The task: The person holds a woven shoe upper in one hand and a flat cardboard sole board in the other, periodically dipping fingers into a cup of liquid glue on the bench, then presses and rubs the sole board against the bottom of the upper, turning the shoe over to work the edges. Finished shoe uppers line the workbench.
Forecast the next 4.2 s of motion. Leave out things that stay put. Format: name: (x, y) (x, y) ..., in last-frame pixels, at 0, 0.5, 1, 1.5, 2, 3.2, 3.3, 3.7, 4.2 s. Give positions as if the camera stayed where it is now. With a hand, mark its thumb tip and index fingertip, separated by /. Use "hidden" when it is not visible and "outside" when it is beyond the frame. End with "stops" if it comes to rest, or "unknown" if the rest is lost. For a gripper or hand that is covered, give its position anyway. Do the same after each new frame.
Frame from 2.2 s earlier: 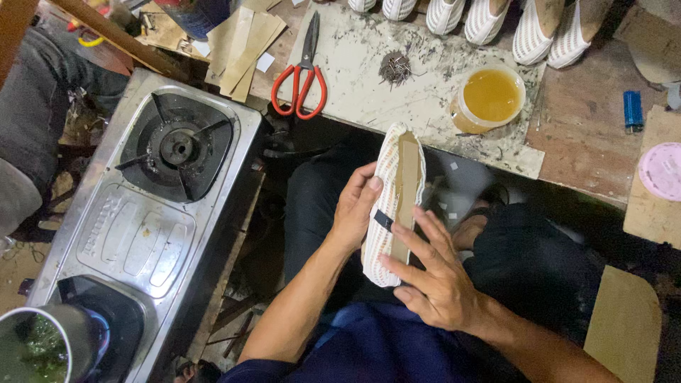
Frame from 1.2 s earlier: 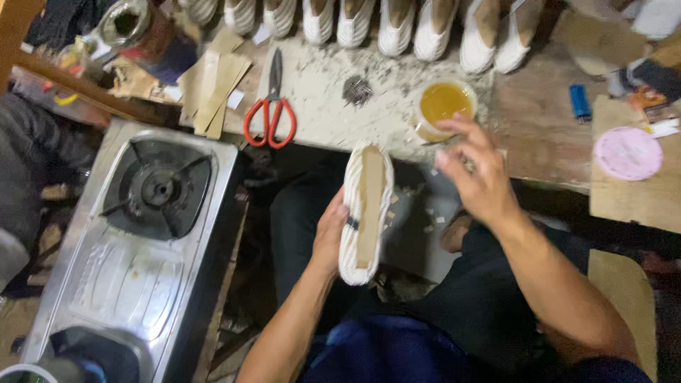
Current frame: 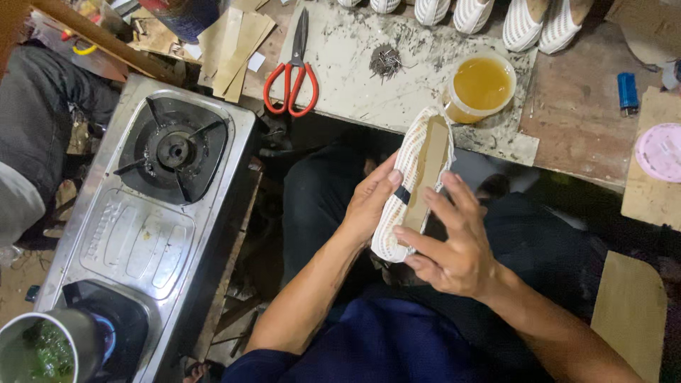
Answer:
white woven shoe with cardboard sole: (414, 185) (417, 190) (419, 183) (421, 191) (410, 188) (375, 215) (375, 217) (386, 199) (410, 190)
left hand: (397, 176)/(409, 152) (398, 174)/(417, 160) (400, 179)/(407, 149) (406, 193)/(407, 157) (393, 183)/(400, 157) (338, 199)/(379, 180) (341, 208)/(378, 181) (357, 183)/(377, 168) (383, 178)/(401, 160)
right hand: (406, 264)/(395, 239) (403, 273)/(393, 250) (411, 267)/(401, 245) (424, 240)/(415, 218) (410, 280)/(399, 259) (460, 112)/(488, 73) (459, 117)/(482, 94) (483, 110)/(495, 123) (387, 257)/(384, 211)

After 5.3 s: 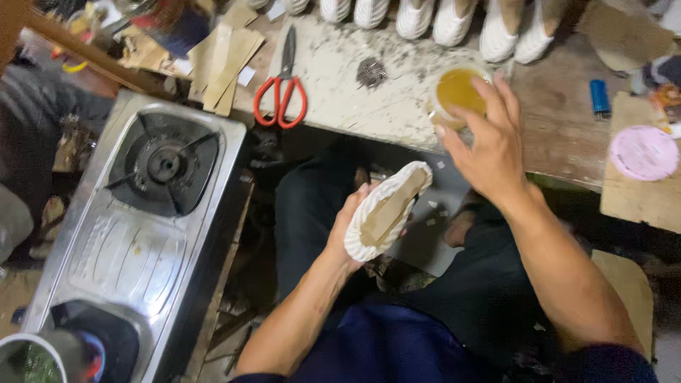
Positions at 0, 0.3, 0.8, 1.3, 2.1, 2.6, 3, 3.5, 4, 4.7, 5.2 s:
white woven shoe with cardboard sole: (387, 212) (382, 212) (398, 210) (399, 218) (400, 214) (399, 212) (402, 205) (370, 214) (371, 213) (397, 203) (403, 207)
left hand: (362, 185)/(394, 184) (358, 184)/(391, 183) (375, 185)/(403, 190) (380, 189)/(405, 195) (376, 190)/(403, 193) (371, 190)/(401, 185) (381, 197)/(390, 175) (343, 200)/(362, 181) (343, 197)/(367, 179) (375, 194)/(384, 177) (381, 211)/(392, 184)
right hand: (438, 132)/(452, 116) (447, 120)/(465, 95) (389, 271)/(375, 240) (389, 266)/(376, 245) (393, 265)/(381, 241) (397, 269)/(385, 246) (394, 279)/(379, 260) (446, 137)/(460, 118) (454, 133)/(465, 135) (388, 283)/(380, 241) (406, 252)/(393, 233)

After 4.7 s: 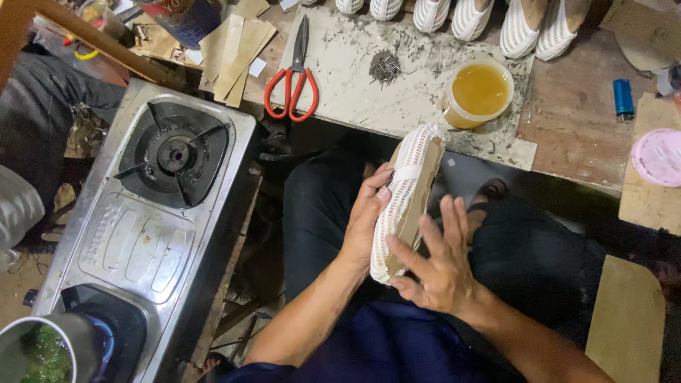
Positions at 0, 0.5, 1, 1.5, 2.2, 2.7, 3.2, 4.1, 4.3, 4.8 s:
white woven shoe with cardboard sole: (406, 201) (413, 205) (399, 212) (370, 220) (398, 217) (398, 215) (400, 219) (396, 214) (394, 213) (366, 217)
left hand: (384, 191)/(394, 174) (390, 209)/(402, 182) (364, 204)/(389, 184) (346, 206)/(365, 178) (379, 196)/(396, 177) (381, 199)/(392, 177) (386, 205)/(395, 182) (381, 196)/(391, 177) (379, 193)/(389, 175) (346, 195)/(362, 179)
right hand: (395, 281)/(388, 239) (414, 251)/(402, 231) (436, 219)/(426, 203) (460, 124)/(484, 91) (406, 225)/(410, 178) (408, 250)/(405, 217) (421, 223)/(412, 201) (395, 256)/(389, 232) (384, 257)/(380, 236) (459, 116)/(481, 87)

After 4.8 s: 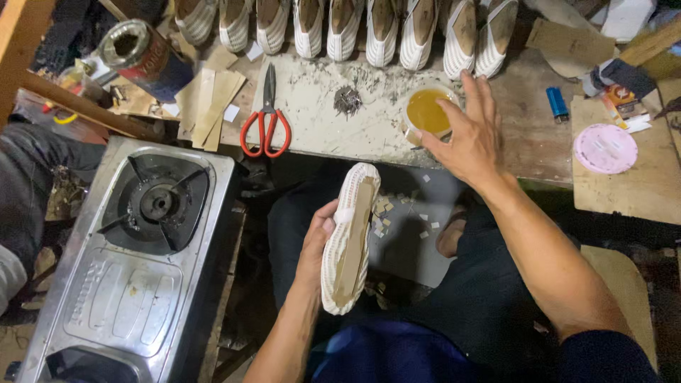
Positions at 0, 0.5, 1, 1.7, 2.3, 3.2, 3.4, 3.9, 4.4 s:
white woven shoe with cardboard sole: (350, 238) (360, 240) (371, 240) (371, 241) (354, 240) (354, 243) (355, 244) (359, 243) (352, 233)
left hand: (328, 220)/(343, 203) (338, 220)/(356, 204) (355, 224)/(368, 205) (357, 234)/(365, 209) (329, 227)/(349, 204) (325, 229)/(352, 208) (328, 228)/(354, 209) (333, 227)/(358, 206) (326, 213)/(348, 196)
right hand: (422, 135)/(437, 107) (420, 176)/(417, 174) (388, 231)/(383, 199) (406, 205)/(400, 185) (426, 159)/(425, 153) (380, 213)/(374, 178) (387, 217)/(372, 183) (399, 221)/(383, 187) (414, 170)/(416, 150)

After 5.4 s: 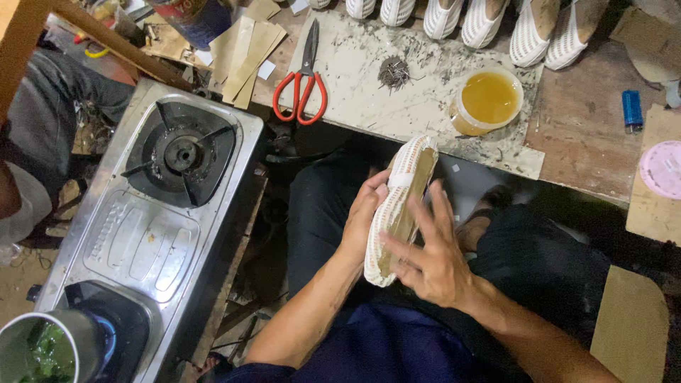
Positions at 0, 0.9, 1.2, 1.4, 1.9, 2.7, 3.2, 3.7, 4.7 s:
white woven shoe with cardboard sole: (400, 209) (404, 218) (404, 217) (391, 215) (377, 213) (390, 205) (376, 221) (366, 230) (381, 207)
left hand: (381, 187)/(394, 173) (386, 191)/(400, 182) (387, 191)/(403, 182) (370, 189)/(402, 187) (351, 191)/(386, 177) (363, 188)/(390, 173) (343, 208)/(378, 181) (328, 221)/(370, 187) (351, 192)/(390, 185)
right hand: (394, 260)/(386, 229) (392, 281)/(385, 259) (386, 291)/(377, 269) (419, 235)/(421, 217) (476, 123)/(484, 116) (399, 260)/(391, 226) (424, 190)/(427, 172) (474, 123)/(490, 111) (394, 261)/(383, 231)

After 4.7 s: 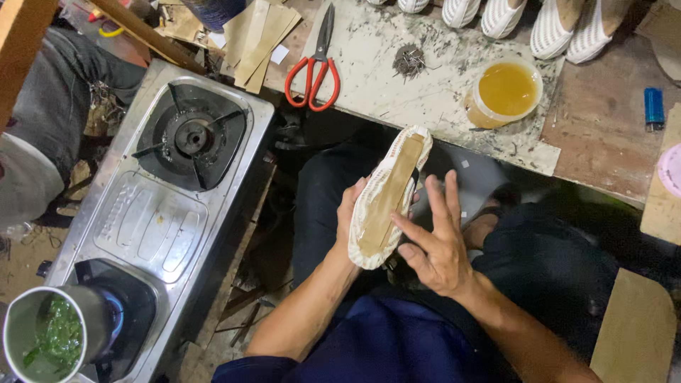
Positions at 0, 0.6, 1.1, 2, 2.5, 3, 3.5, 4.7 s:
white woven shoe with cardboard sole: (389, 197) (390, 222) (419, 206) (387, 216) (404, 216) (403, 214) (391, 184) outside
left hand: (360, 181)/(400, 176) (376, 192)/(408, 202) (345, 209)/(413, 199) (380, 189)/(392, 161) (404, 181)/(423, 159) (400, 169)/(421, 158) (364, 145)/(376, 127) (315, 176)/(312, 157)
right hand: (402, 251)/(391, 220) (414, 255)/(409, 202) (432, 252)/(445, 172) (491, 113)/(505, 98) (432, 199)/(421, 169) (411, 242)/(401, 227) (399, 260)/(439, 192) outside

